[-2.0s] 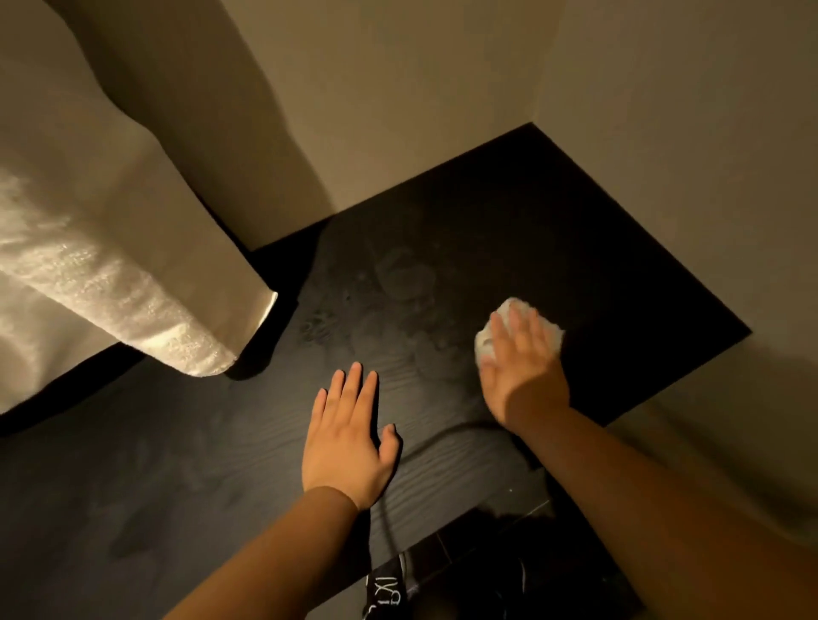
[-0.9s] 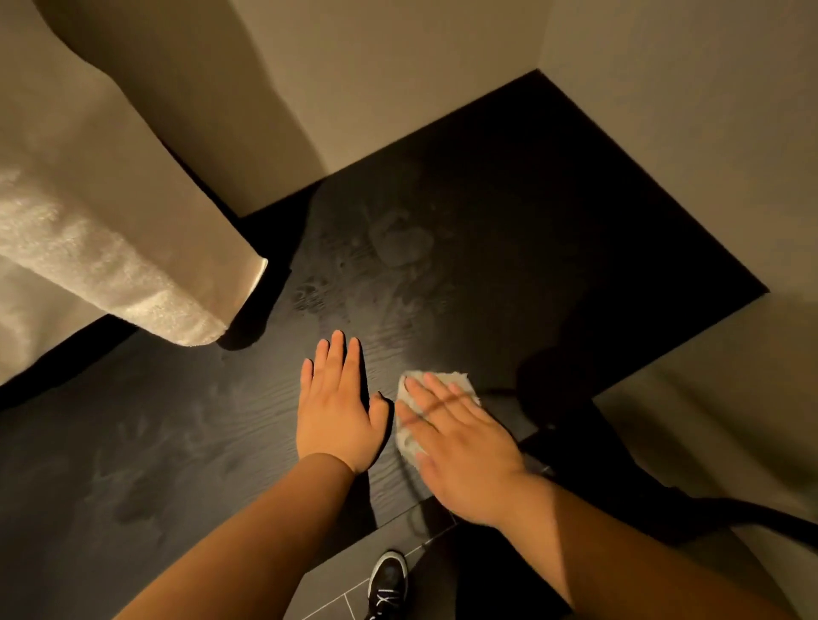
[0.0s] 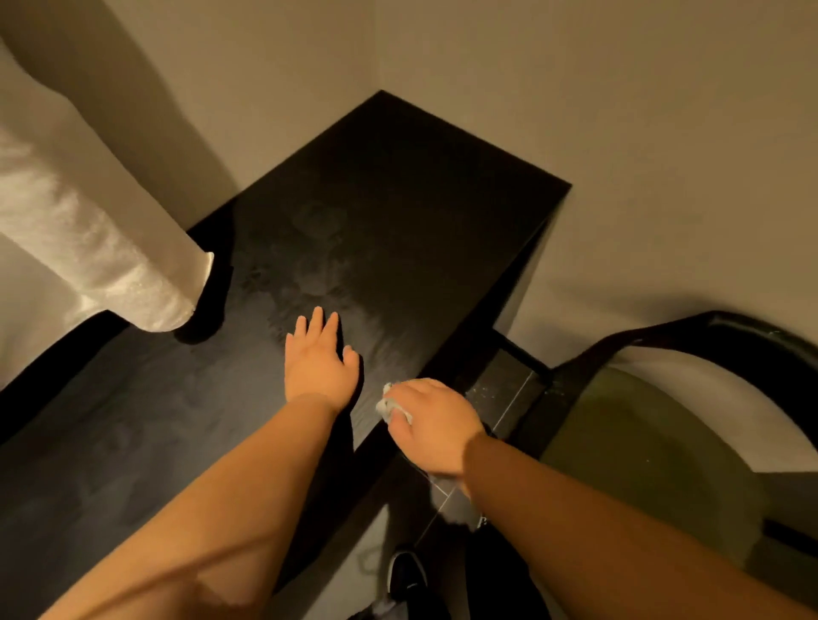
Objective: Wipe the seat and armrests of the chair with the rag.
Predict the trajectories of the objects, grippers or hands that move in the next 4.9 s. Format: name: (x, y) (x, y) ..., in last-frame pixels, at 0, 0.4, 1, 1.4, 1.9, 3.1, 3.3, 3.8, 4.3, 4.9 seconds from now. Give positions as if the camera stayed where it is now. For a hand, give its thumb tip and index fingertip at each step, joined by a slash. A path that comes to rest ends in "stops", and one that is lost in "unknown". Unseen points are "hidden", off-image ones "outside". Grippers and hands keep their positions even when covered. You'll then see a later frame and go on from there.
white rag: (392, 407) (585, 490) (658, 579) (598, 523) (557, 456) (547, 477) (548, 444) (537, 452) (536, 463) (563, 503)
left hand: (349, 344)/(332, 314) (448, 455)/(448, 406) (531, 531)/(523, 484) (526, 540)/(520, 500) (528, 503)/(527, 466) (522, 509)/(522, 476) (515, 507)/(516, 474) (504, 495)/(501, 478) (515, 495)/(518, 487) (547, 468)/(556, 441)
right hand: (395, 411)/(388, 403) (582, 487)/(575, 490) (658, 579)/(650, 555) (597, 530)/(595, 513) (551, 466)/(554, 441) (537, 487)/(533, 460) (538, 449)/(540, 425) (526, 457)/(527, 432) (528, 468)/(529, 445) (552, 512)/(556, 487)

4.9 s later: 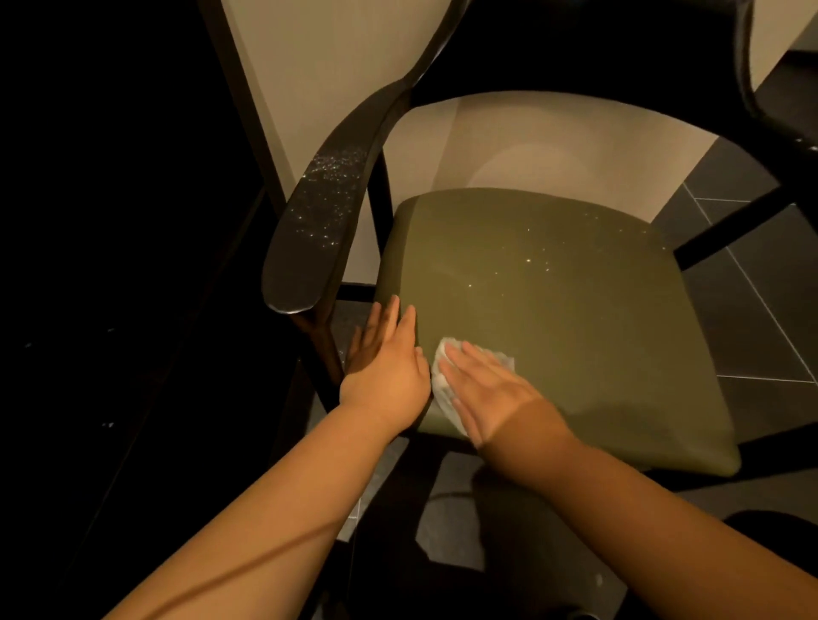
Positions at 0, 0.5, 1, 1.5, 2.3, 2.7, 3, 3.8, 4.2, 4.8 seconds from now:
white rag: (463, 376) (486, 360) (485, 354) (514, 364) (594, 357) (636, 342) (629, 352) (649, 370) (666, 381) (647, 318)
left hand: (414, 343)/(406, 300) (431, 343)/(415, 298) (430, 346)/(414, 301) (434, 346)/(416, 299) (513, 359)/(497, 322) (508, 359)/(496, 324) stops
right hand: (453, 399)/(442, 364) (478, 379)/(468, 340) (478, 371)/(472, 336) (509, 381)/(502, 344) (587, 367)/(586, 336) (622, 352)/(629, 325) (622, 378)/(618, 336) (640, 381)/(648, 349) (657, 388)/(679, 361) (638, 321)/(656, 298)

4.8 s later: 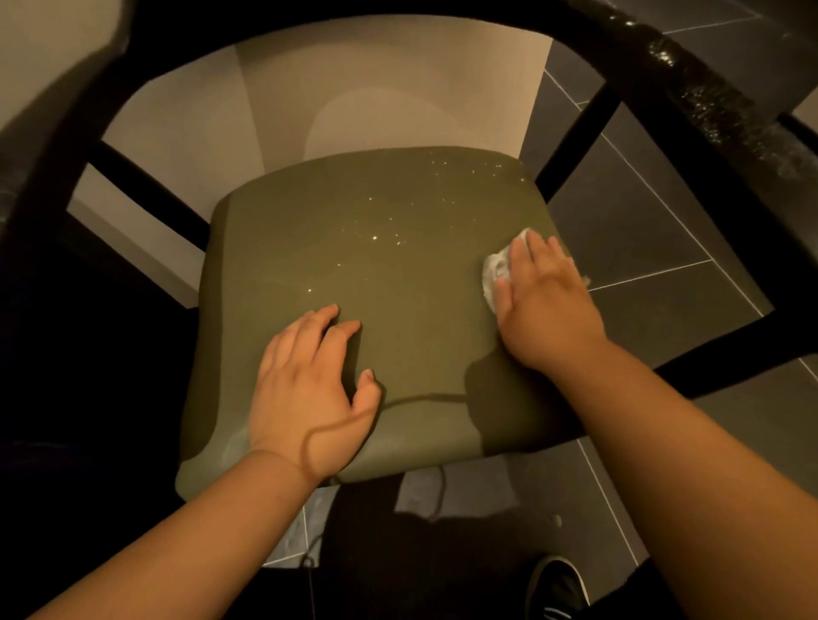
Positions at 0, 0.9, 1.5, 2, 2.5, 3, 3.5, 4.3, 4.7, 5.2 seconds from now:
white rag: (516, 270) (420, 282) (388, 233) (344, 232) (276, 240) (234, 248) (223, 254) (302, 187) (332, 202) (387, 182)
left hand: (366, 375)/(351, 329) (306, 341)/(288, 309) (270, 329)/(230, 298) (263, 329)/(222, 297) (255, 332)/(218, 301) (255, 330)/(221, 299) (262, 331)/(224, 297) (258, 328)/(225, 300) (269, 329)/(232, 299) (320, 244)/(297, 217)
right hand: (505, 278)/(522, 243) (410, 290)/(417, 248) (375, 238)/(389, 206) (332, 249)/(334, 208) (269, 257)/(259, 218) (228, 265)/(209, 231) (218, 271)/(204, 254) (295, 195)/(296, 171) (324, 210)/(327, 177) (371, 186)/(382, 157)

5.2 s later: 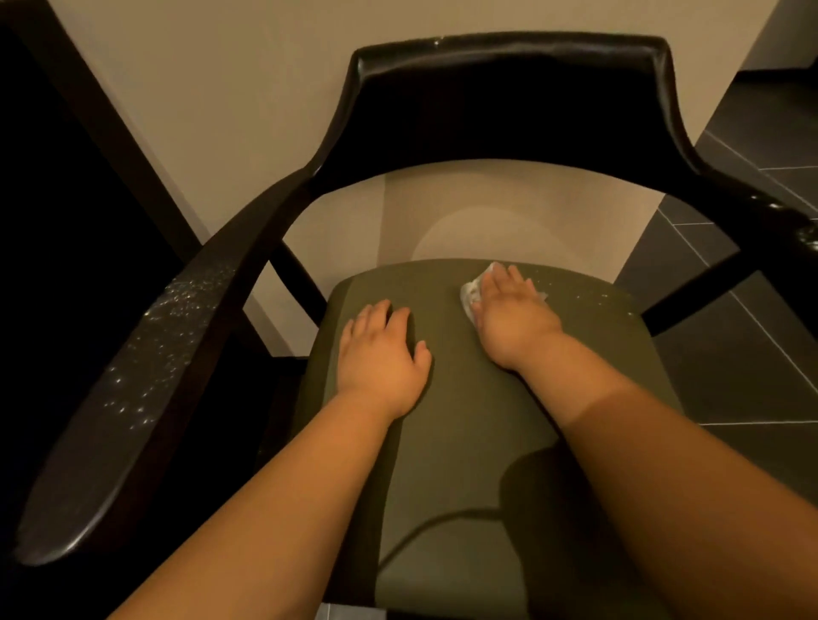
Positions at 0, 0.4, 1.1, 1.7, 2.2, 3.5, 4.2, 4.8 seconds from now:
white rag: (491, 293) (484, 304) (431, 267) (380, 279) (423, 272) (601, 373) (604, 308) (597, 309)
right hand: (476, 295)/(489, 270) (474, 309)/(482, 277) (420, 274)/(420, 270) (377, 284)/(371, 265) (420, 281)/(420, 258) (581, 380)/(599, 347) (587, 309)/(612, 291) (577, 313)/(604, 294)

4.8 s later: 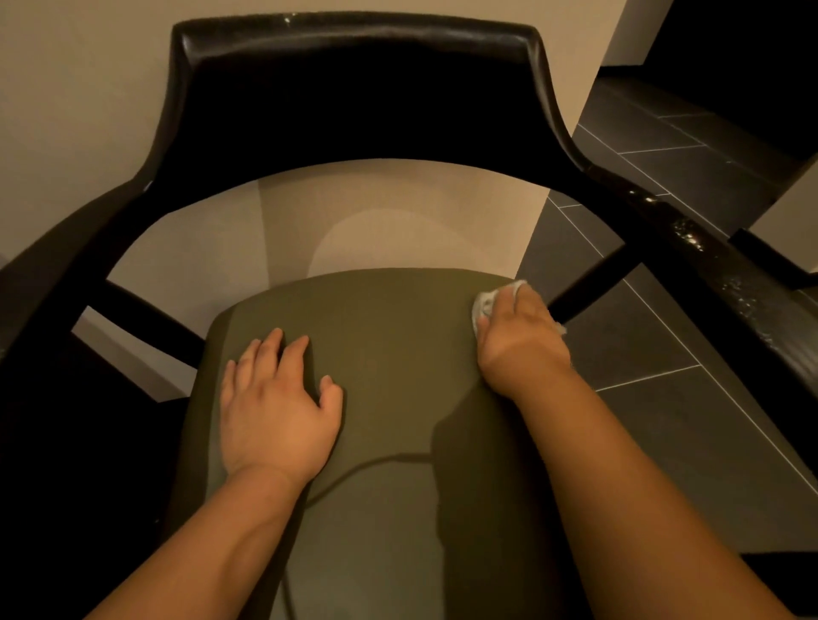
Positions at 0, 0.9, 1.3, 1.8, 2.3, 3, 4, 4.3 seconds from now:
white rag: (506, 309) (444, 275) (513, 297) (459, 340) (389, 406) (551, 457) (294, 424) (192, 614)
left hand: (326, 378)/(300, 342) (325, 378)/(300, 343) (326, 379)/(299, 345) (326, 378)/(300, 342) (333, 382)/(301, 341) (298, 588)/(280, 499) outside outside
right hand: (488, 316)/(511, 292) (430, 275)/(435, 278) (504, 314)/(521, 291) (435, 358)/(445, 318) (375, 439)/(377, 391) (529, 473)/(542, 423) (281, 450)/(282, 399) outside/(164, 619)

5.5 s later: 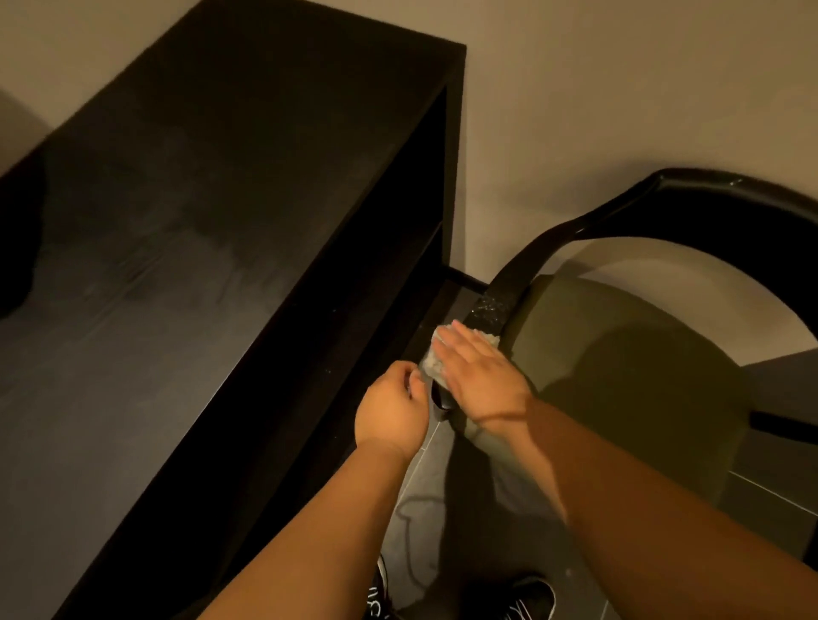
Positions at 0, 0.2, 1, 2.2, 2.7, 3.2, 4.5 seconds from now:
white rag: (454, 352) (468, 336) (499, 281) (495, 292) (500, 288) (530, 254) (538, 263)
left hand: (414, 370)/(420, 370) (422, 359)/(434, 367) (429, 334)/(437, 358) (439, 337)/(443, 360) (447, 338)/(446, 357) (497, 257)/(483, 269) (498, 260)/(487, 289)
right hand: (450, 372)/(437, 335) (460, 359)/(453, 324) (491, 291)/(481, 266) (487, 308)/(472, 281) (496, 303)/(480, 282) (526, 269)/(518, 242) (510, 254)/(540, 236)

